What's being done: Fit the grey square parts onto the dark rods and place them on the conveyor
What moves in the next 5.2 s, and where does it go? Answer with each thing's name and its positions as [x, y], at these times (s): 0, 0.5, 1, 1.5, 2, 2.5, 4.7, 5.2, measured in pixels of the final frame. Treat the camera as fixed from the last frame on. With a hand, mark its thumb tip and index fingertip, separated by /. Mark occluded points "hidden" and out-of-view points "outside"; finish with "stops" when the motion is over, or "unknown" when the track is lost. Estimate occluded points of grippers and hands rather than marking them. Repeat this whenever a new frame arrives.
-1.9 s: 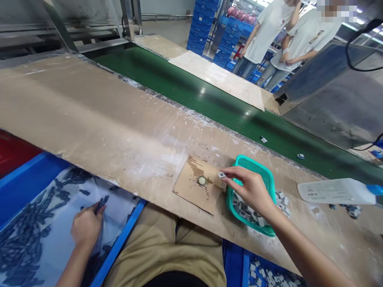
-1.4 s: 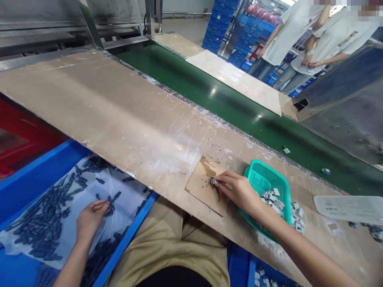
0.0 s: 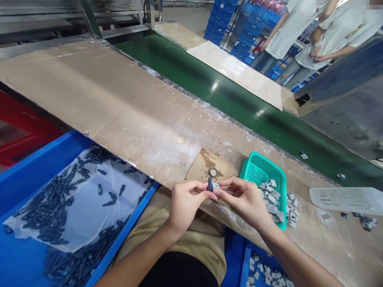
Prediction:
grey square part: hidden [277, 125] [299, 123] stops
dark rod: hidden [276, 122] [298, 121] stops
grey square part: hidden hidden hidden hidden hidden [256, 173] [271, 125] [299, 132]
dark rod: hidden hidden hidden [120, 187] [132, 188] [138, 195] [267, 123] [300, 126]
left hand: [216, 194]/[215, 190] [122, 171]/[115, 162] unknown
right hand: [216, 192]/[216, 187] [278, 120]/[275, 123] [258, 177]/[254, 168] [252, 183]/[247, 176] [252, 183]/[242, 176] [255, 179]/[248, 171] [254, 135]/[256, 133] [280, 141]/[278, 139]

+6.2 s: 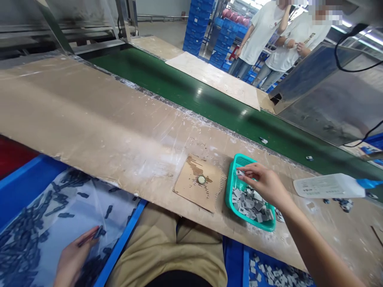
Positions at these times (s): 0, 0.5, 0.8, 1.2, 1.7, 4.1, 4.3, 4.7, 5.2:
grey square part: [241, 172] [199, 181] [207, 180] [212, 203] [206, 206] [261, 141] stops
dark rod: [98, 233] [90, 230] [124, 214] [196, 201] [198, 203] [262, 144] stops
grey square part: hidden hidden hidden hidden hidden [245, 172] [221, 177] [200, 181] [206, 175]
left hand: [95, 235]/[98, 229] [98, 231]/[97, 230] [132, 215]/[134, 208] [201, 209]/[198, 201] [204, 217]/[199, 211] unknown
right hand: [239, 175]/[235, 171] [204, 182]/[198, 181] [206, 183]/[206, 179] [210, 212]/[212, 203] [205, 217]/[205, 205] [245, 172]/[241, 169] [224, 178]/[219, 171] [203, 181]/[200, 180] [208, 178]/[208, 173]

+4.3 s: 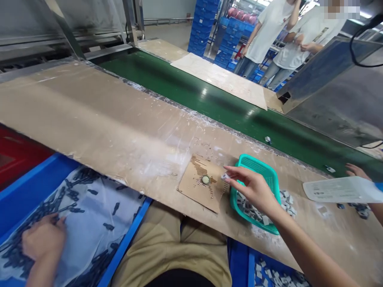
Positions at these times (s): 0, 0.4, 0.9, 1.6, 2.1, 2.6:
grey square part: [226, 177] [204, 180] [210, 175] [213, 176] [210, 195] [210, 215]
dark rod: hidden hidden [116, 210] [117, 207] [185, 197] [200, 206]
right hand: [228, 178]/[224, 171] [207, 181]/[205, 179] [212, 178]/[212, 173] [214, 177]/[212, 170] [210, 196]/[209, 187] [208, 217]/[216, 205]

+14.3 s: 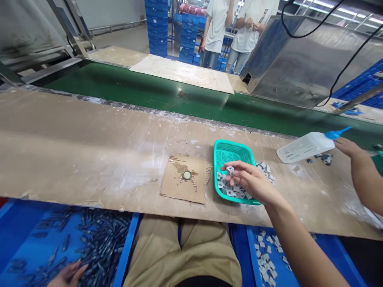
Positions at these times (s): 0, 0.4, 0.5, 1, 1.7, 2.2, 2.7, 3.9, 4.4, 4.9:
grey square part: [230, 170] [221, 170] [220, 169] [181, 178] [186, 180] [186, 196] [183, 208] [217, 112] stops
dark rod: hidden hidden [60, 265] [142, 229] [167, 205] [183, 201] [189, 215] [214, 111] stops
right hand: [231, 171]/[224, 167] [225, 168]/[221, 165] [221, 171]/[219, 168] [189, 177]/[186, 174] [190, 178]/[190, 176] [193, 199]/[192, 192] [191, 207]/[189, 204] [224, 119]/[224, 117] [219, 177]/[218, 173] [219, 171]/[221, 167]

